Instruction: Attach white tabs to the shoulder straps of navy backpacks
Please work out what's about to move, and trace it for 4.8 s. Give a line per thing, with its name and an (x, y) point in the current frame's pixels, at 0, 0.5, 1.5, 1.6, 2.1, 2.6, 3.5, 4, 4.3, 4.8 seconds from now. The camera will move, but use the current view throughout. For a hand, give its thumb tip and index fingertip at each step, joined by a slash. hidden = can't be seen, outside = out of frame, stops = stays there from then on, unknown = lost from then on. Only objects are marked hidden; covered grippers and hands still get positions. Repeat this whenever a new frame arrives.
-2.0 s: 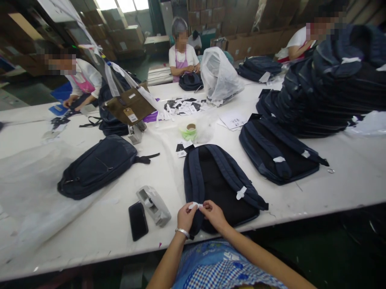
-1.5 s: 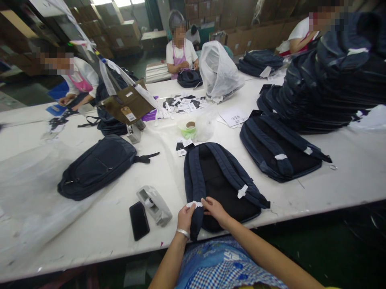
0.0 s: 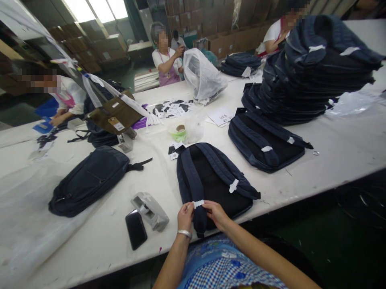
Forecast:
navy backpack: (212, 182) (212, 182) (208, 188) (207, 187) (217, 193) (236, 196) (240, 205) (235, 202) stops
left hand: (194, 202)/(194, 205) (199, 208)/(196, 204) (223, 217)/(223, 203) (221, 215)/(223, 204) (225, 210)/(232, 197) (252, 198)/(244, 189) (269, 194)/(260, 191) (267, 200)/(259, 188) (261, 210)/(268, 196) (275, 228)/(280, 214)
right hand: (203, 206)/(200, 202) (204, 205)/(203, 205) (234, 217)/(228, 205) (234, 218)/(229, 206) (244, 225)/(240, 223) (264, 201)/(265, 183) (271, 199)/(266, 191) (271, 191)/(260, 194) (265, 188)/(264, 195) (276, 214)/(265, 206)

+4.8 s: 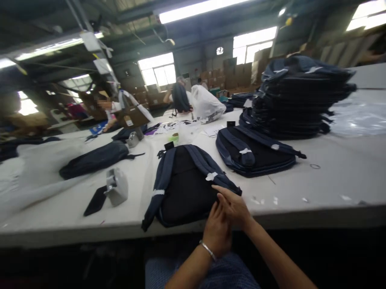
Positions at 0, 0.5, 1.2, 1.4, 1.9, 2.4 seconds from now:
left hand: (229, 231)/(236, 211) (160, 237)/(164, 229) (168, 206)/(156, 204) (163, 204)/(164, 206) (161, 204)/(163, 208) (153, 213)/(157, 210)
right hand: (222, 198)/(215, 191) (183, 220)/(174, 203) (188, 200)/(185, 192) (187, 201)/(184, 193) (188, 201)/(185, 193) (188, 214)/(177, 207)

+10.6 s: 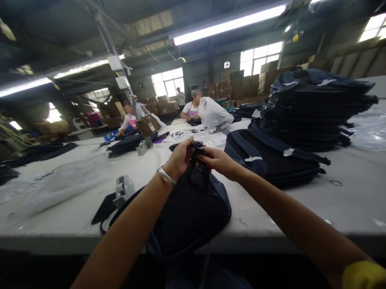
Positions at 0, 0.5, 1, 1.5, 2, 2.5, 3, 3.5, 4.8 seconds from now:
navy backpack: (187, 205) (188, 202) (188, 203) (190, 203) (185, 206) (187, 209) (196, 194) stops
white serrated tab: hidden hidden hidden hidden hidden hidden (201, 286) (201, 286) outside
left hand: (193, 138)/(203, 145) (178, 127)/(188, 132) (183, 128)/(194, 133) (205, 152)/(206, 154) (224, 200)/(223, 198) (208, 240)/(206, 218) (193, 218)/(196, 211) (214, 204)/(215, 204) (212, 200)/(212, 199)
right hand: (197, 157)/(197, 159) (197, 168)/(198, 173) (200, 172)/(199, 166) (200, 172)/(201, 175) (205, 181)/(198, 179) (208, 193)/(206, 182) (211, 197)/(215, 183) (212, 192)/(212, 179) (191, 288)/(201, 288)

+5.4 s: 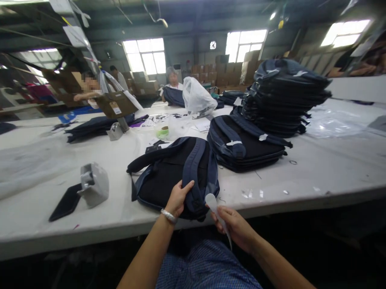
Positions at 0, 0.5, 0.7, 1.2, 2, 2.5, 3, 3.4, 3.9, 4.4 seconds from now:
navy backpack: (178, 175) (179, 182) (180, 181) (179, 183) (179, 186) (180, 184) stops
white serrated tab: (217, 214) (208, 198) (224, 209) (178, 185) (187, 189) (182, 187) (180, 185) (181, 188) stops
left hand: (195, 181)/(194, 179) (190, 187)/(190, 184) (193, 184)/(192, 181) (192, 191)/(189, 187) (189, 194)/(188, 186) (190, 195)/(187, 185) (182, 188)/(184, 185) (181, 188)/(182, 186) (181, 190)/(181, 188) (183, 188)/(180, 184)
right hand: (217, 207)/(210, 213) (207, 198)/(209, 202) (194, 195)/(197, 201) (192, 192)/(188, 192) (194, 188)/(197, 187) (188, 189)/(188, 190) (185, 186)/(182, 186) (184, 187)/(182, 188) (183, 187)/(182, 189) (186, 186)/(185, 181)

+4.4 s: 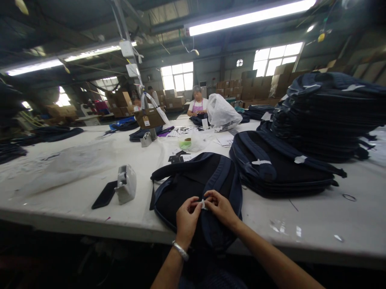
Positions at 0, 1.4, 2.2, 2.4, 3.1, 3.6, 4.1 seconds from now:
navy backpack: (199, 196) (199, 196) (199, 196) (199, 196) (199, 196) (201, 199) (213, 196)
white serrated tab: (203, 204) (199, 205) (204, 206) (207, 206) (213, 204) (230, 214) hidden
left hand: (202, 203)/(199, 198) (194, 200)/(189, 198) (202, 201)/(204, 203) (202, 203)/(204, 202) (212, 204)/(212, 203) (170, 198)/(167, 192) (151, 214)/(149, 203)
right hand: (205, 202)/(204, 196) (207, 209)/(201, 211) (210, 207)/(213, 207) (209, 209)/(214, 202) (220, 210)/(215, 211) (243, 214)/(246, 199) (235, 194)/(232, 182)

